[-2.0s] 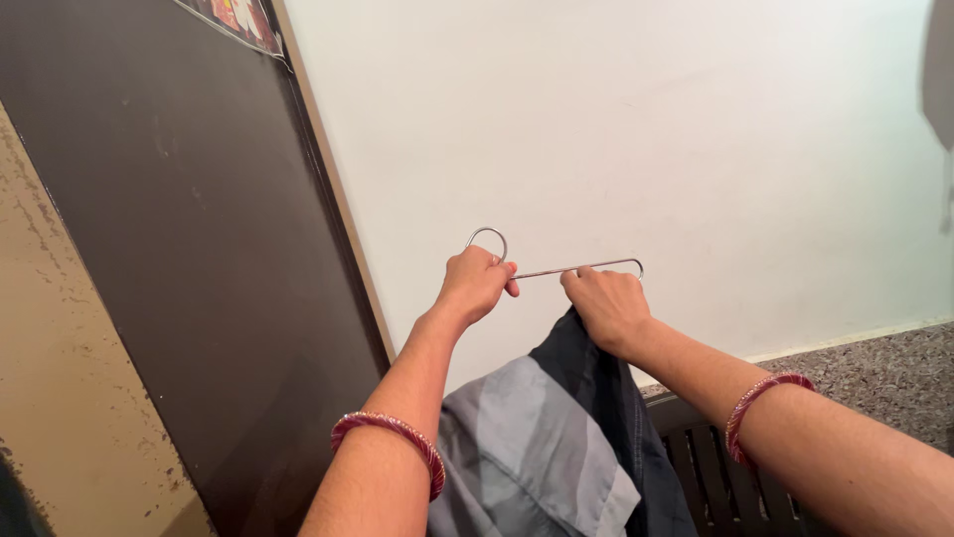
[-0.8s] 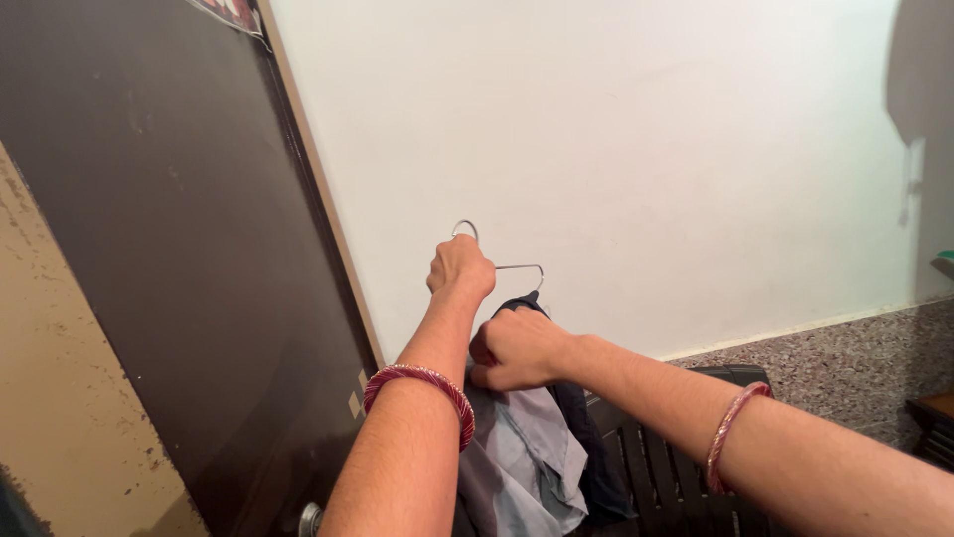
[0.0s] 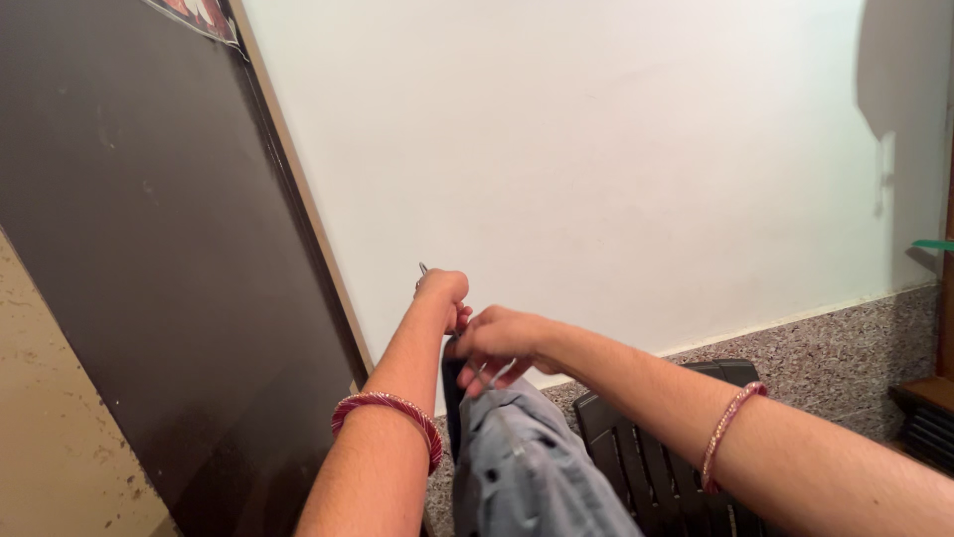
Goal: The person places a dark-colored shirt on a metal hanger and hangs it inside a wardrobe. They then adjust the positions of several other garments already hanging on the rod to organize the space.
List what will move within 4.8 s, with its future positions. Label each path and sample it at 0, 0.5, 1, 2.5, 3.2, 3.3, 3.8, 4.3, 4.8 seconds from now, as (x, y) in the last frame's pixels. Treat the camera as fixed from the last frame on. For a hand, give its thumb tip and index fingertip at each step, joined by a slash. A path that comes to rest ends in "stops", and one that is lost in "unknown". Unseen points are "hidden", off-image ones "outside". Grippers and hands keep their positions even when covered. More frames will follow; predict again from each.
metal wire hanger: (425, 274) (468, 286) (519, 217) (529, 159) hidden hidden hidden hidden hidden
dark navy shirt: (453, 410) (443, 424) (518, 384) outside outside hidden hidden hidden hidden
light grey button shirt: (529, 470) (547, 414) (686, 346) (724, 369) (920, 286) hidden hidden hidden hidden
left hand: (454, 290)/(459, 296) (445, 264)/(444, 267) (463, 256)/(462, 252) (651, 187)/(623, 266) unknown
right hand: (456, 349)/(457, 359) (485, 302)/(487, 308) (571, 220)/(606, 232) (559, 154)/(526, 148) unknown

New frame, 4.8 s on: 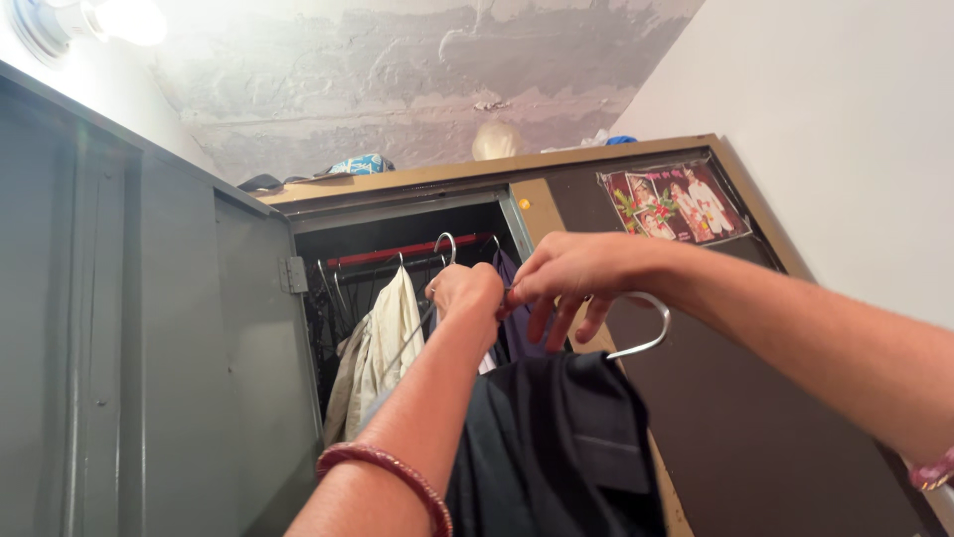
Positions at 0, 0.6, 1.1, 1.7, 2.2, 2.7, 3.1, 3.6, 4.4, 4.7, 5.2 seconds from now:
metal wire hanger: (504, 295) (474, 279) (428, 258) (399, 260) (412, 270) (402, 270) (390, 262) (389, 233) (389, 244) (382, 251) (397, 266)
dark navy shirt: (559, 447) (501, 424) (484, 382) (449, 368) (459, 364) (463, 359) (453, 356) (442, 340) (458, 331) (448, 326) (445, 329)
light grey button shirt: hidden hidden (359, 390) (341, 385) (349, 397) (356, 392) (350, 383) (349, 332) (371, 388) hidden hidden
left hand: (480, 280)/(446, 294) (449, 264)/(449, 304) (434, 307)/(401, 315) (396, 314)/(375, 337) (407, 322)/(394, 344) (413, 323)/(392, 341) (404, 317)/(383, 343) (390, 290)/(368, 319) (401, 293)/(383, 314) (395, 289)/(400, 285) (391, 304)/(367, 288)
right hand: (511, 297)/(512, 317) (506, 289)/(509, 291) (477, 250)/(478, 250) (433, 249)/(430, 247) (449, 253)/(444, 252) (442, 255)/(440, 252) (425, 244)/(423, 237) (425, 215)/(423, 208) (426, 219)/(425, 211) (420, 219)/(421, 217) (425, 225)/(426, 228)

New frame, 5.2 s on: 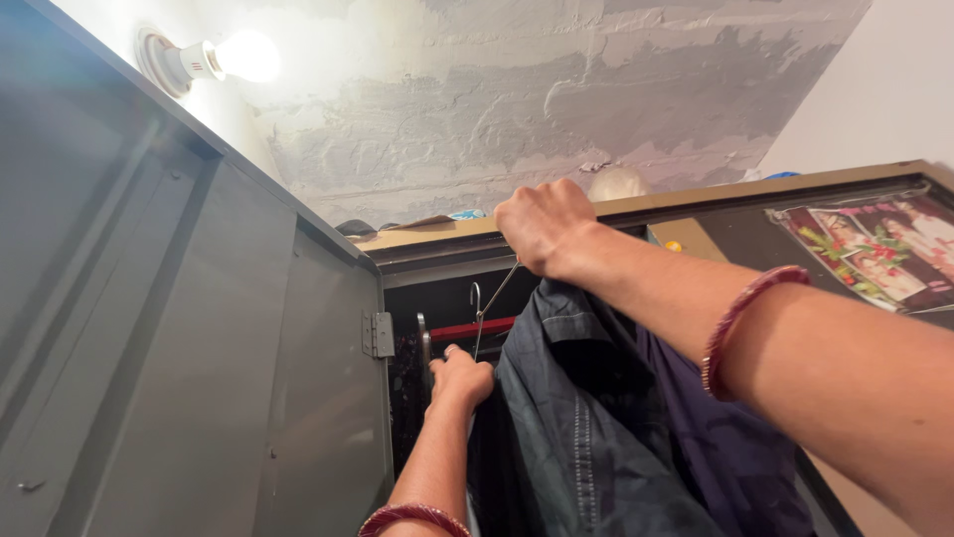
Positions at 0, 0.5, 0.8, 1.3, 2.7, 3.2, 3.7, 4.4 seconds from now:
metal wire hanger: (487, 306) (520, 350) (524, 366) (496, 387) hidden (484, 383) (419, 332) (419, 332)
dark navy shirt: (574, 418) (547, 440) (544, 445) (521, 451) (494, 482) (505, 484) (507, 517) (451, 516)
left hand: (478, 373)/(444, 349) (486, 383)/(465, 383) (481, 379)/(455, 382) (483, 413)/(436, 387) (456, 393)/(446, 397) (473, 398)/(456, 396) (474, 416)/(444, 385) (500, 481)/(491, 416)
right hand: (530, 239)/(530, 245) (521, 285)/(515, 285) (530, 302)/(525, 302) (512, 325)/(507, 326) (463, 354)/(472, 327) (469, 398)/(478, 358) (471, 412)/(480, 385) (514, 468)/(513, 440)

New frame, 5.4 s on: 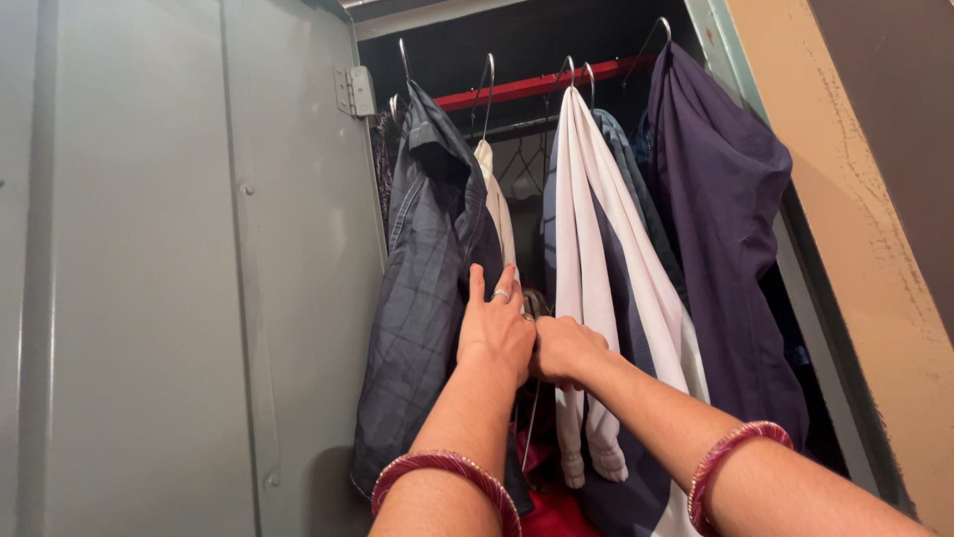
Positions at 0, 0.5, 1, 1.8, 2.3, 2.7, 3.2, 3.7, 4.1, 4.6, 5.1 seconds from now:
dark navy shirt: (425, 298) (417, 293) (417, 289) (403, 264) (408, 225) stops
cream jacket on a hanger: (498, 224) (498, 224) (498, 224) (498, 224) (498, 224) (498, 224) (498, 224) (460, 221) (463, 228) (468, 194) (468, 194)
metal hanger with yellow plaid garment: (534, 306) (529, 305) (537, 358) (530, 334) (513, 343) (507, 295) (515, 273) (517, 268) (519, 264) (516, 261) (518, 247)
left hand: (513, 356)/(514, 326) (511, 355)/(517, 319) (517, 345)/(528, 287) (491, 311)/(514, 256) (495, 326)/(488, 260) (474, 262)/(497, 206) (501, 242)/(487, 170) (479, 281)/(481, 262) (481, 300)/(475, 278) (521, 239)/(495, 191) (535, 219)/(543, 195)
right hand: (534, 368)/(552, 373) (509, 371)/(543, 333) (515, 324)/(522, 325) (535, 251)/(524, 251) (509, 237)/(502, 218) (513, 212)/(501, 191) (527, 182)/(522, 166) (543, 159)/(544, 146) (541, 145)/(546, 143) (520, 140)/(523, 137) (527, 147)/(525, 151)

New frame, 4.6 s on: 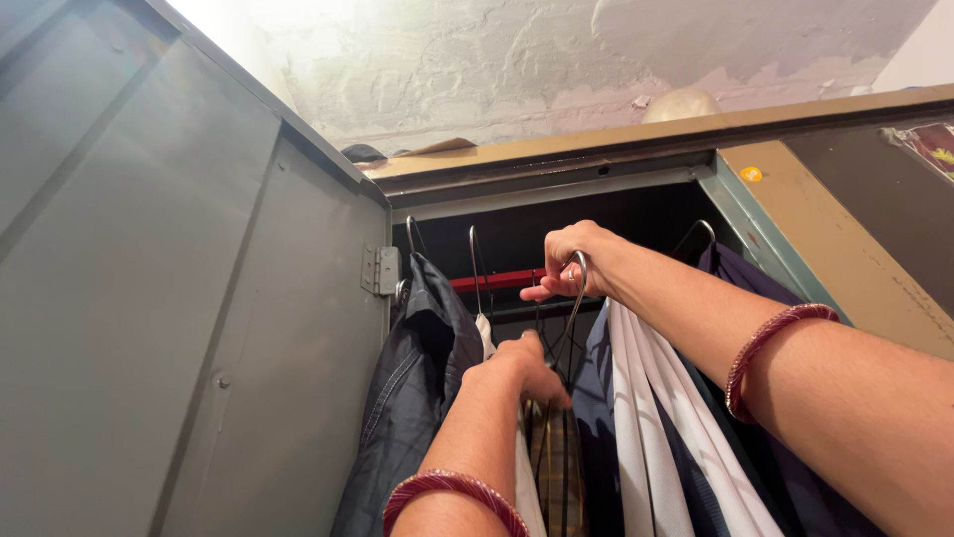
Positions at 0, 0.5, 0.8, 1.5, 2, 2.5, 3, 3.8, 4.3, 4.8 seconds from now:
metal hanger with yellow plaid garment: (556, 440) (559, 418) (569, 425) (500, 314) (547, 387) (552, 389) (562, 302) (548, 385) (518, 397) (513, 369)
left hand: (565, 409)/(524, 340) (585, 381)/(593, 346) (570, 353)/(573, 347) (547, 344)/(555, 342) (518, 346)/(519, 317) (527, 367)/(529, 347) (556, 342)/(549, 299) (545, 325)/(544, 309) (520, 321)/(518, 298) (476, 303)/(482, 281)
right hand: (557, 276)/(558, 274) (563, 286)/(560, 291) (549, 273)/(549, 283) (550, 286)/(543, 277) (567, 241)/(559, 239) (567, 241)/(562, 241) (558, 249)/(550, 247) (558, 240)/(551, 237) (532, 244)/(529, 236) (529, 220)/(529, 202)

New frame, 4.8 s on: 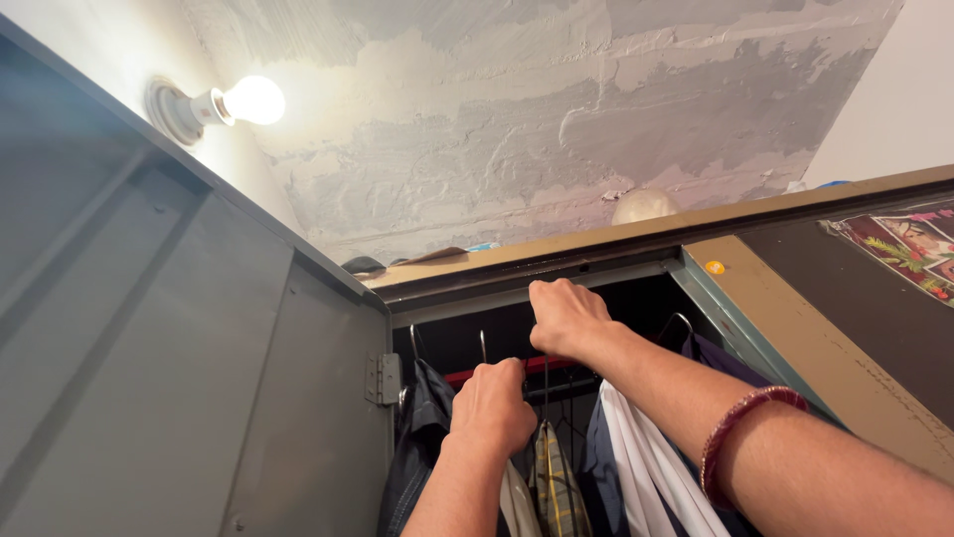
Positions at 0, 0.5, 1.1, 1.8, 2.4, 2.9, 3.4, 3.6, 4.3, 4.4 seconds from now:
dark navy shirt: (419, 440) (419, 440) (459, 438) (483, 515) (484, 488) (478, 474) (470, 465) (470, 457) (470, 483) (466, 484)
metal hanger with yellow plaid garment: (556, 477) (556, 524) stops
left hand: (512, 409)/(514, 386) (458, 388)/(464, 372) (410, 519)/(350, 447) outside outside outside outside outside outside outside
right hand: (550, 329)/(548, 311) (488, 325)/(488, 305) outside/(488, 457) (464, 532)/outside outside outside outside outside outside outside

